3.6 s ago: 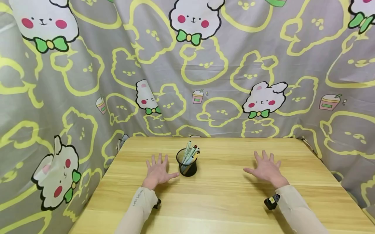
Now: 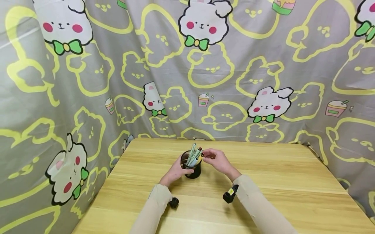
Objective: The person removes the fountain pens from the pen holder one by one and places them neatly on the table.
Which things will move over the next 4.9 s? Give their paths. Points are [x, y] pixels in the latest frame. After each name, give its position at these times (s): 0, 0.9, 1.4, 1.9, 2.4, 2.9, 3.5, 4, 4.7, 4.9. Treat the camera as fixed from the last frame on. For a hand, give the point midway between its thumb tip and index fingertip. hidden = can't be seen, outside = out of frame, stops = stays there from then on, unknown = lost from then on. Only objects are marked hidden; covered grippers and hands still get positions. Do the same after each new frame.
yellow fountain pen: [199, 160] [199, 159] [199, 159] [199, 159] [200, 158] [202, 155] [206, 149] [210, 147] [216, 142] [220, 143]
right hand: [202, 157] [200, 158] [200, 158] [199, 158] [201, 155] [205, 148] [212, 140] [218, 135] [227, 130] [231, 130]

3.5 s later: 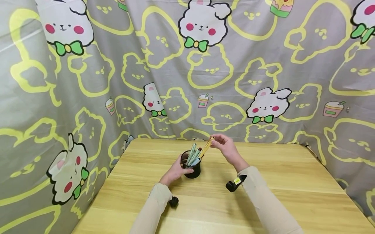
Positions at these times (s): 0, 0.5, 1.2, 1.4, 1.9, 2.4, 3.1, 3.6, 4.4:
yellow fountain pen: [206, 149] [210, 146] [215, 142] [219, 142] [227, 150] [229, 157] [229, 164] [227, 168] [225, 171]
right hand: [211, 140] [217, 135] [226, 130] [230, 130] [234, 135] [233, 141] [231, 149] [228, 153] [227, 157]

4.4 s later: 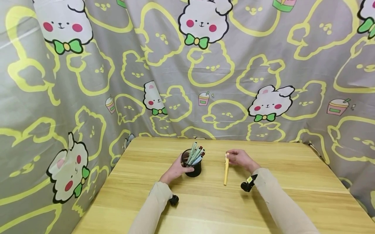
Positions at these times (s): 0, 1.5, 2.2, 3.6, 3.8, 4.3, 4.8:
yellow fountain pen: [226, 170] [224, 171] [226, 172] [226, 177] stops
right hand: [228, 156] [225, 159] [226, 160] [226, 160] [222, 157] [209, 156] [204, 157]

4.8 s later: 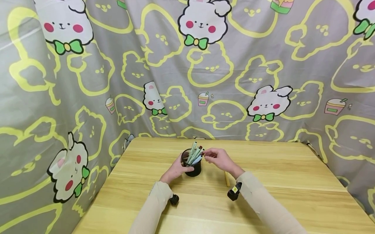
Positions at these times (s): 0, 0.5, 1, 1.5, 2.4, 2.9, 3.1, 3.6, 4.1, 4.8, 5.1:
light blue fountain pen: [196, 161] [196, 161] [196, 161] [196, 161] [199, 157] [203, 153] [205, 151] [213, 144] [222, 147] [234, 158] [237, 163]
right hand: [204, 156] [202, 157] [200, 159] [199, 160] [203, 154] [210, 146] [213, 142] [225, 136] [232, 136] [237, 145] [239, 147]

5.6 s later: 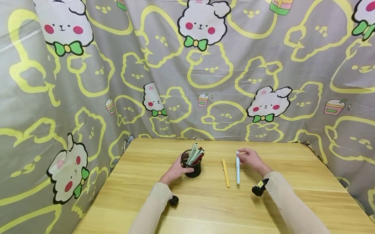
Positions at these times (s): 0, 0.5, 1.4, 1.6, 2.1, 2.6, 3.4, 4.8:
light blue fountain pen: [238, 168] [237, 172] [233, 173] [232, 173] [230, 173] [229, 175] stops
right hand: [238, 154] [237, 158] [233, 159] [232, 160] [230, 160] [230, 161] [220, 154] [203, 156]

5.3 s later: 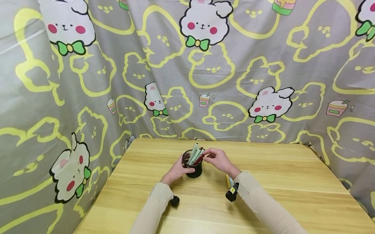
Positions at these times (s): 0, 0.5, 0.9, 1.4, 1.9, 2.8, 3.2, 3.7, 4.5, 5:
dark red fountain pen: [199, 159] [199, 159] [199, 160] [199, 159] [200, 156] [212, 153] [220, 158] [230, 163] [238, 171] [238, 173]
right hand: [203, 158] [202, 158] [202, 157] [205, 154] [209, 148] [223, 142] [229, 144] [234, 148] [239, 155] [240, 159]

